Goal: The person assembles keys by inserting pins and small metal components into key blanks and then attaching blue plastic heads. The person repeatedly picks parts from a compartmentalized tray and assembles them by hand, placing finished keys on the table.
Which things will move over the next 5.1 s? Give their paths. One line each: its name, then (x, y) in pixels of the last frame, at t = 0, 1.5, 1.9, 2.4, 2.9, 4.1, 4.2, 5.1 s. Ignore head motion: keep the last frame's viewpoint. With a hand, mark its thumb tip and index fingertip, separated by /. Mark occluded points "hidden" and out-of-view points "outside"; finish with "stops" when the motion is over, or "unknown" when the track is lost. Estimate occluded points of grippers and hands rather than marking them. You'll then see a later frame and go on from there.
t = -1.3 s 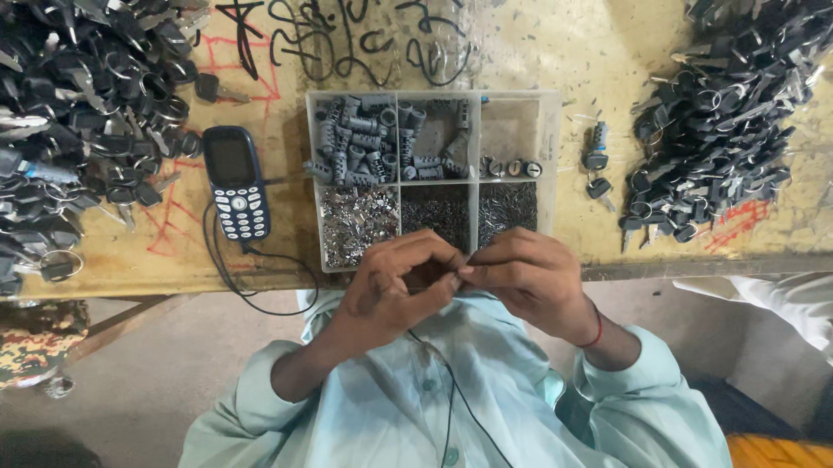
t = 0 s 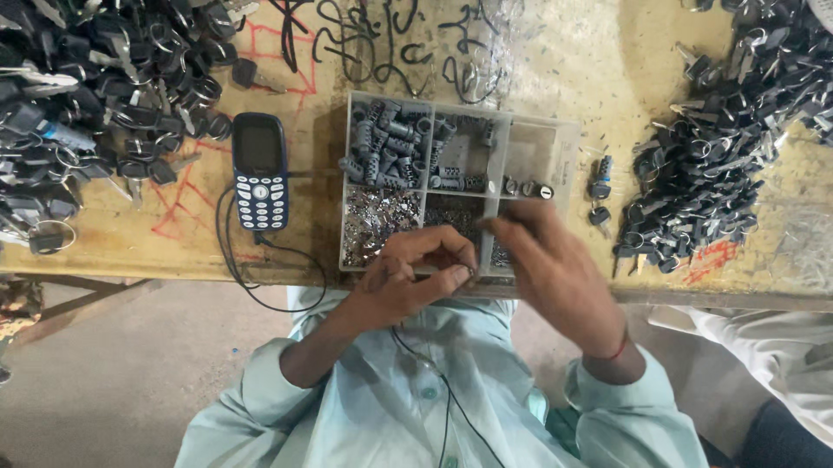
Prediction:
grey lock barrel: (484, 225) (480, 272) (481, 274) (477, 278) (471, 267) hidden hidden hidden
small metal lock cap: (470, 272) (469, 274) (471, 273) (468, 275) (460, 267) (471, 251) (470, 247) (476, 253)
left hand: (460, 272)/(464, 264) (467, 277)/(456, 275) (465, 277)/(457, 275) (462, 279)/(457, 277) (457, 272)/(449, 271) (462, 258)/(466, 249) (462, 256)/(465, 247) (445, 281)/(476, 258)
right hand: (508, 238)/(493, 205) (487, 269)/(489, 255) (490, 274)/(489, 260) (485, 288)/(484, 267) (489, 276)/(482, 258) (514, 191)/(510, 177) (512, 186)/(509, 172) (516, 259)/(498, 243)

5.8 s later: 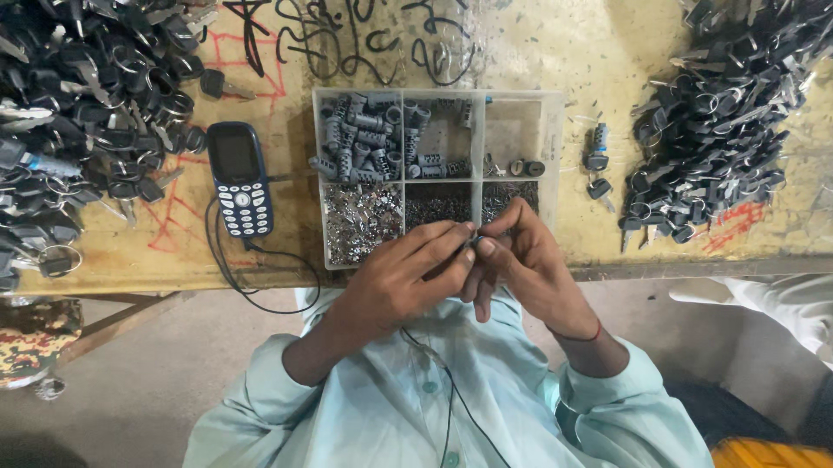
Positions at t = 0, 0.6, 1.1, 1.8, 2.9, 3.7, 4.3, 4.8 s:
black keys on a ring with a blue-tipped lock cylinder: (597, 162) (597, 162) (598, 191) (456, 246) hidden hidden hidden hidden
blue-tipped lock plug: (478, 242) (474, 264) (470, 259) hidden hidden hidden hidden hidden
small metal lock cap: hidden hidden hidden hidden (405, 251) (456, 245) (464, 257) (457, 258)
left hand: (454, 276)/(462, 256) (460, 265)/(465, 245) (455, 263)/(468, 241) (457, 278)/(457, 260) (395, 257)/(402, 239) (443, 251)/(450, 232) (450, 261)/(460, 243) (445, 267)/(448, 254)
right hand: (486, 243)/(490, 238) (510, 247)/(515, 214) (577, 221)/(615, 207) (466, 314)/(479, 252) (442, 244)/(447, 229) (472, 252)/(469, 247) (476, 257)/(470, 254) (466, 258)/(477, 233)

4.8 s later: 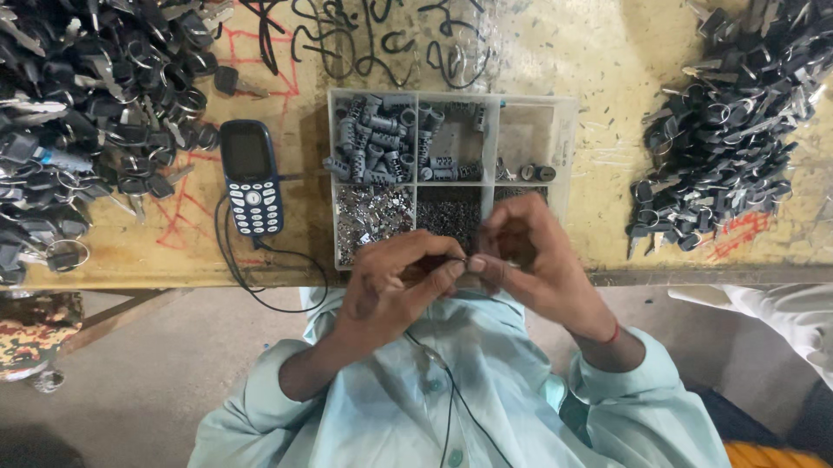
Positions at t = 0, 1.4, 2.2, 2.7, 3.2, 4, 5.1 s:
grey lock barrel: hidden hidden hidden (439, 126) (495, 254) (474, 258) hidden
small metal lock cap: (465, 261) (474, 269) (467, 285) (453, 275) (466, 270) (462, 260) (484, 253)
left hand: (453, 270)/(456, 257) (468, 268)/(473, 262) (460, 293)/(465, 281) (445, 273)/(449, 272) (456, 265)/(457, 261) (457, 267)/(453, 261) (464, 277)/(480, 259)
right hand: (474, 262)/(485, 236) (484, 280)/(495, 270) (477, 297)/(477, 287) (452, 137)/(454, 123) (479, 261)/(480, 230) (502, 268)/(475, 246) (519, 254)/(502, 231)

